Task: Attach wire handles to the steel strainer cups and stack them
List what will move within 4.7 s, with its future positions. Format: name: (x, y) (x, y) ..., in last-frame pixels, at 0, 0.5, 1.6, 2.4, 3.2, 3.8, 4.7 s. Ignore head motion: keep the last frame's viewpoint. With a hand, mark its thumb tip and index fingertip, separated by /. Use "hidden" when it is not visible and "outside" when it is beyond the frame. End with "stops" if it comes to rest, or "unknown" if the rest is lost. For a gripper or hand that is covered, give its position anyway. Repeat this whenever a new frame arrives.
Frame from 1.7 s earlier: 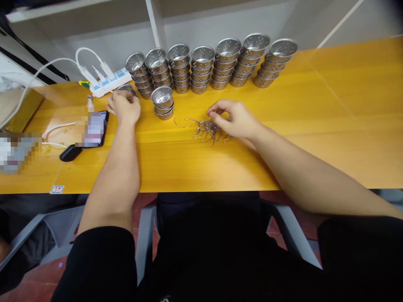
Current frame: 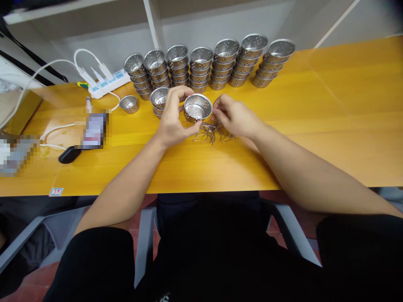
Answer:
steel strainer cup: (198, 110) (196, 116) (192, 108) (199, 119) (203, 122) (199, 120) (199, 119)
curved wire handle: (214, 114) (213, 115) (214, 104) (212, 106) (206, 114) (204, 118) (202, 118)
left hand: (209, 119)/(194, 94) (211, 133)/(198, 103) (199, 126)/(190, 90) (211, 135)/(202, 106) (216, 140)/(204, 110) (214, 137)/(203, 111) (211, 136)/(204, 110)
right hand: (206, 113)/(209, 112) (205, 119)/(205, 119) (207, 107)/(208, 105) (201, 110)/(205, 110) (198, 109)/(202, 111) (203, 123)/(208, 116) (205, 127)/(210, 121)

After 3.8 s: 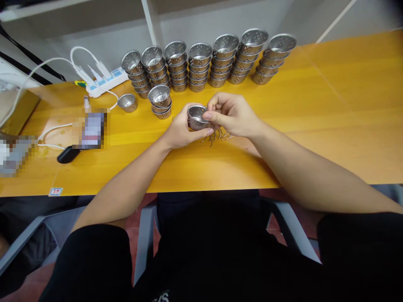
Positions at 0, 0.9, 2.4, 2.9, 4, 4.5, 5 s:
steel strainer cup: (198, 118) (198, 117) (181, 95) (152, 81) (157, 88) stops
steel strainer cup: (128, 102) (128, 102) (128, 102) (128, 102) (128, 102) (129, 100) (122, 93)
curved wire handle: (203, 116) (201, 116) (178, 93) (152, 81) hidden hidden hidden
left hand: (214, 135)/(202, 109) (210, 135)/(203, 108) (193, 115)/(174, 76) (165, 88)/(144, 66) (168, 89)/(150, 69) (141, 97)/(125, 97) (129, 93)/(127, 89)
right hand: (202, 121)/(208, 114) (203, 125)/(209, 119) (209, 108)/(203, 91) (204, 110)/(201, 101) (203, 112)/(201, 106) (205, 126)/(204, 121) (213, 121)/(211, 123)

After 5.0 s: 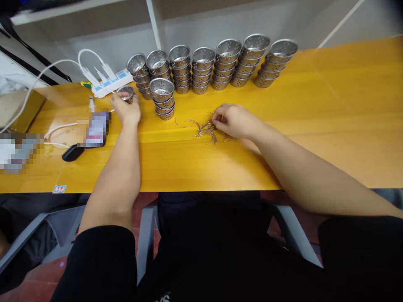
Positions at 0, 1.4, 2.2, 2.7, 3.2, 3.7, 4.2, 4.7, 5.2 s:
steel strainer cup: (127, 94) (193, 112) (195, 114) (201, 113) (198, 115) (202, 118) (201, 117) (204, 119) (205, 122)
curved wire handle: hidden (214, 116) (215, 109) (214, 99) (210, 103) (214, 106) (213, 105) (209, 108) (207, 115)
left hand: (133, 94)/(131, 90) (205, 135)/(195, 97) (207, 132)/(197, 102) (207, 129)/(197, 99) (210, 128)/(201, 101) (212, 138)/(201, 105) (209, 136)/(204, 104) (204, 140)/(204, 109) (221, 142)/(207, 113)
right hand: (215, 123)/(213, 125) (205, 112)/(213, 115) (208, 108)/(210, 109) (212, 99)/(212, 100) (208, 103)/(207, 102) (202, 108)/(207, 110) (205, 108)/(214, 108) (201, 112)/(211, 112) (202, 115)/(207, 116)

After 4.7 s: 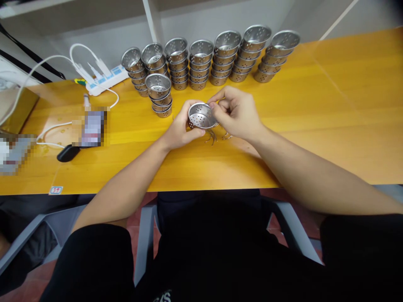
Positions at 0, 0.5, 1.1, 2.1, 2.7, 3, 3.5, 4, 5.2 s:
steel strainer cup: (202, 117) (204, 119) (195, 117) (199, 119) (196, 112) (196, 112) (197, 114) (194, 109) (155, 79)
curved wire handle: (208, 105) (206, 113) (205, 115) (202, 118) (199, 112) (197, 111) (197, 114) (194, 107) hidden
left hand: (203, 138)/(202, 106) (220, 139)/(206, 110) (213, 128)/(200, 114) (215, 134)/(204, 111) (208, 125)/(200, 101) (206, 128)/(198, 99) (204, 131)/(197, 97) (202, 130)/(190, 88) (166, 91)/(142, 61)
right hand: (199, 110)/(210, 109) (200, 112)/(205, 113) (205, 126)/(208, 118) (201, 126)/(211, 121) (202, 113)/(206, 110) (204, 121)/(201, 116) (207, 126)/(192, 120) (207, 116)/(200, 97) (202, 115)/(199, 109)

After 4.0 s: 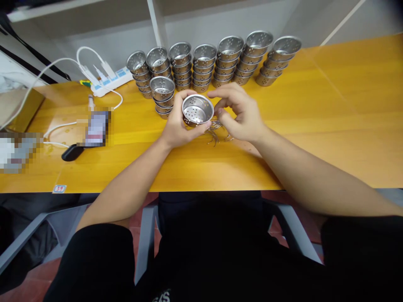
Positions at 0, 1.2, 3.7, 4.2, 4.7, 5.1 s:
steel strainer cup: (197, 111) (159, 81) (163, 80) stops
stack of steel strainer cups: (140, 75) (140, 75) (130, 95) (143, 121) (201, 89) (199, 96)
steel strainer cup: (137, 61) (137, 61) (122, 88) (136, 115) (199, 79) (198, 88)
pile of wire handles: (217, 130) (217, 130) (217, 130) (209, 130) (213, 145) (218, 148)
left hand: (204, 131)/(193, 91) (169, 93)/(146, 64) (142, 114)/(131, 100) (162, 141)/(152, 128) (209, 120)/(197, 96) (205, 118)/(197, 99)
right hand: (209, 117)/(202, 99) (205, 117)/(201, 111) (209, 139)/(206, 143) (200, 135)/(194, 119) (203, 154)/(195, 152) (213, 132)/(209, 134)

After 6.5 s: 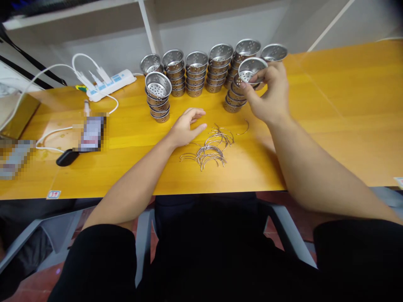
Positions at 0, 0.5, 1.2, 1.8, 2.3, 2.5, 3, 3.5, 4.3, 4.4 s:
stack of steel strainer cups: (238, 94) (244, 88) stops
steel strainer cup: (252, 72) (203, 111) (194, 111) (194, 110) (195, 111) (195, 112) (199, 113) (203, 120) (206, 121) (207, 121)
curved wire handle: hidden hidden (215, 131) (213, 121) (218, 107) (217, 107) (220, 102) (213, 110) (211, 116) (211, 116)
left hand: (203, 128)/(205, 116) (211, 128)/(200, 93) (199, 121)/(192, 99) (199, 119)/(190, 98) (204, 120)/(192, 97) (208, 122)/(196, 98) (207, 124)/(195, 99) (214, 133)/(205, 109) (218, 137)/(208, 109) (219, 138)/(209, 110)
right hand: (240, 96)/(229, 92) (202, 127)/(204, 89) (217, 135)/(219, 134) (212, 124)/(216, 123) (212, 107)/(213, 109) (212, 109)/(212, 109) (216, 104)/(214, 105) (204, 112)/(203, 111) stops

